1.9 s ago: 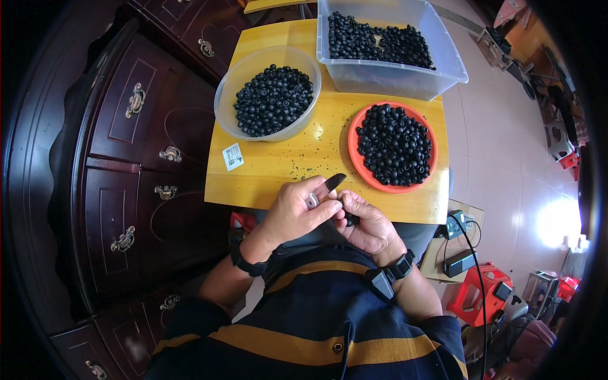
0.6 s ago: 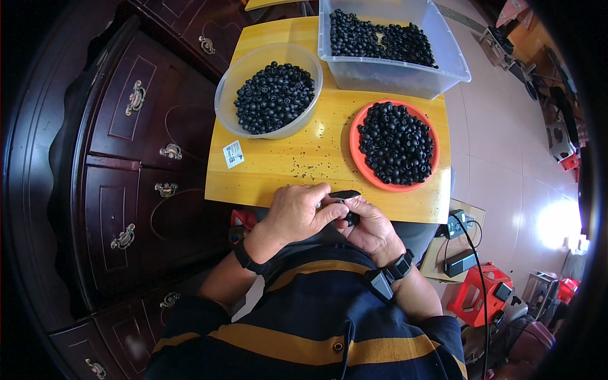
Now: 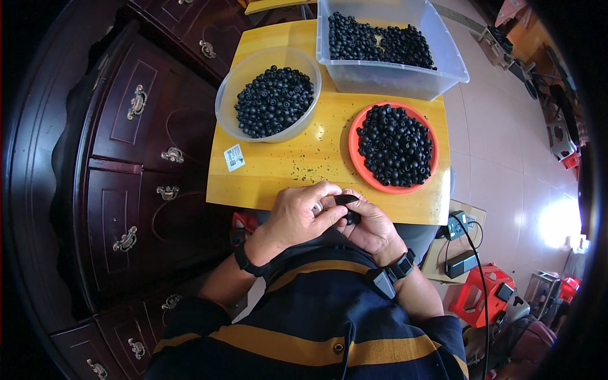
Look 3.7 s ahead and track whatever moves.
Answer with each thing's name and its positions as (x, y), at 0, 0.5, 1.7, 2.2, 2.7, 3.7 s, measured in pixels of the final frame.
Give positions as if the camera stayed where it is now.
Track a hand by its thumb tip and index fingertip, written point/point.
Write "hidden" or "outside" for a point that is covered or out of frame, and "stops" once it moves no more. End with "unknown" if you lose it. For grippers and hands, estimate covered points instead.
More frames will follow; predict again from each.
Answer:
small knife: (338, 200) (301, 162) (325, 190) (320, 186) (333, 199) (332, 194)
left hand: (342, 209)/(338, 194) (312, 166)/(307, 151) (335, 205)/(337, 196) (334, 199)/(331, 195) (343, 212)/(330, 203) (344, 207)/(330, 202)
right hand: (348, 194)/(343, 194) (357, 180)/(328, 184) (348, 195)/(334, 193) (349, 195)/(343, 196) (346, 196)/(345, 197) (350, 193)/(350, 196)

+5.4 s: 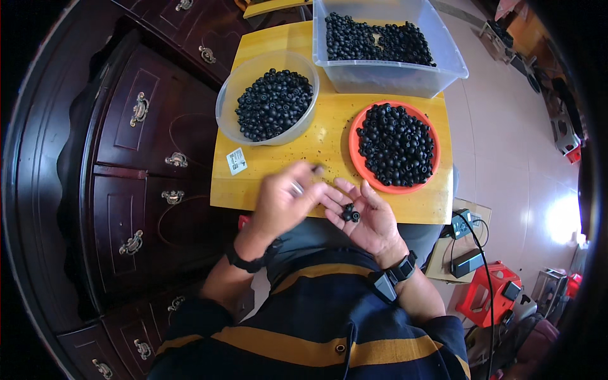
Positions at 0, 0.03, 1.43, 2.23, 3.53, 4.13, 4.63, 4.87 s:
small knife: (310, 177) (323, 190) (318, 185) (336, 197) (338, 199) (343, 201) (337, 194) (341, 204)
left hand: (319, 183)/(315, 165) (331, 197)/(329, 180) (336, 199)/(341, 194) (350, 211)/(326, 205) (345, 205)/(340, 192) (343, 207)/(344, 191) (339, 203)/(340, 186) (338, 200)/(343, 185)
right hand: (365, 181)/(337, 181) (366, 181)/(337, 179) (353, 195)/(343, 195) (350, 199)/(346, 195) (349, 195)/(342, 192) (370, 176)/(340, 178) (352, 191)/(338, 187) (353, 194)/(343, 190)

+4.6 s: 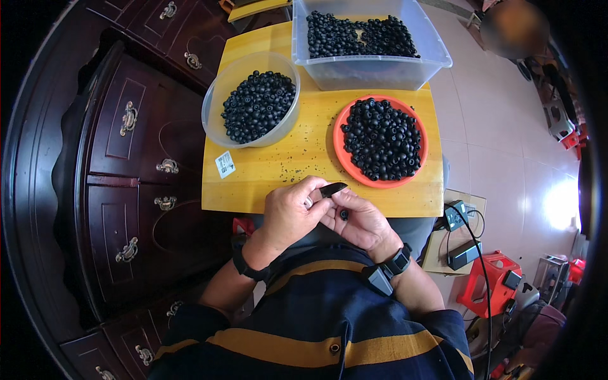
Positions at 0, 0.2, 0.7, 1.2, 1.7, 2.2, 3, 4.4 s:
small knife: (324, 192) (329, 201) (313, 182) (327, 189) (327, 192) (328, 196) (263, 142) (330, 200)
small handful of black beads: (344, 215) (346, 215) (351, 211) (349, 214) (349, 214) (350, 214) (346, 216) (342, 187)
left hand: (327, 201)/(327, 184) (326, 198)/(330, 183) (328, 193)/(311, 190) (341, 206)/(318, 196) (340, 203)/(317, 198) (338, 205)/(316, 209) (279, 143)/(266, 127) (341, 203)/(333, 193)
right hand: (340, 188)/(325, 185) (340, 191)/(330, 188) (347, 185)/(335, 183) (344, 192)/(337, 189) (343, 193)/(340, 192) (344, 191)/(341, 190) (348, 184)/(329, 187) (353, 181)/(345, 185)

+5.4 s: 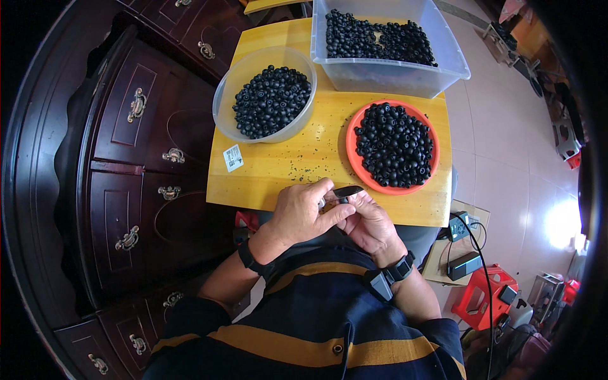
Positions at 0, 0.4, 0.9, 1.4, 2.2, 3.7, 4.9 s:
small knife: (339, 194) (341, 198) (331, 187) (309, 152) (353, 156) (352, 154) (343, 156)
left hand: (353, 208)/(330, 200) (352, 208)/(332, 205) (336, 192)/(330, 185) (319, 166)/(309, 154) (356, 171)/(345, 172) (357, 170)/(344, 173) (350, 170)/(340, 173)
right hand: (355, 192)/(344, 190) (352, 193)/(344, 193) (353, 187)/(345, 186) (406, 169)/(426, 147) (370, 164)/(391, 131) (374, 154)/(381, 144) (378, 146)/(384, 139)

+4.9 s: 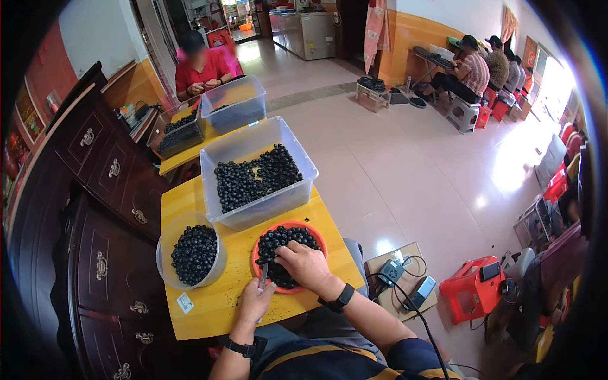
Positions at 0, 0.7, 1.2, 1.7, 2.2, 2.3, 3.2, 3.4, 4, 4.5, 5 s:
small knife: (263, 276) (261, 277) (257, 279) (260, 288) (264, 290) (262, 290) (293, 303) (288, 305) (279, 304) (281, 299) (270, 299)
large handful of black beads: (288, 256) (285, 258) (301, 275) (294, 285) (294, 292) (293, 292) (310, 287) (298, 295) (288, 298) (290, 305) (290, 305)
left hand: (273, 284)/(266, 290) (271, 284)/(265, 290) (270, 286)/(262, 292) (271, 294)/(272, 298) (284, 296)/(283, 293) (281, 296)/(280, 293) (302, 307)/(289, 294) (301, 308)/(289, 295) (288, 307)/(280, 298) (287, 307)/(282, 296) (277, 306)/(270, 307)
right hand: (278, 260)/(280, 253) (275, 263)/(276, 252) (297, 247)/(286, 256) (294, 257)/(285, 264) (293, 263)/(282, 271) (294, 263)/(283, 271) (318, 265)/(309, 267) (305, 272)/(294, 276) (293, 274)/(284, 280) (291, 278)/(279, 285) (286, 282)/(278, 292)

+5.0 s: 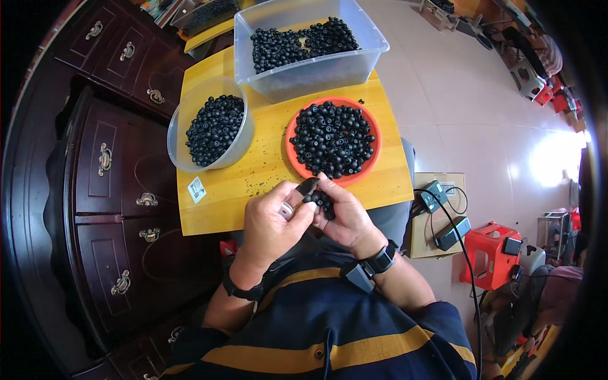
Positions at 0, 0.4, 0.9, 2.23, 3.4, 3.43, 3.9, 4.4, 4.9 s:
small knife: (301, 192) (304, 196) (309, 202) (295, 189) (306, 191) (306, 191) (307, 191) (297, 190) (236, 152)
large handful of black beads: (323, 203) (322, 215) (324, 216) (336, 208) (333, 213) (333, 213) (332, 214) (334, 212) (322, 217)
left hand: (309, 203)/(300, 202) (305, 205)/(306, 192) (304, 203)/(309, 186) (312, 201)/(298, 198) (322, 201)/(306, 202) (322, 201)/(306, 202) (322, 201)/(308, 203) (314, 196)/(305, 191) (246, 158)/(234, 145)
right hand: (324, 173)/(312, 184) (316, 187)/(306, 198) (317, 190)/(306, 197) (327, 181)/(318, 180) (326, 188)/(321, 187) (325, 187)/(321, 187) (323, 190)/(319, 188) (326, 185)/(321, 184) (319, 192)/(308, 202)

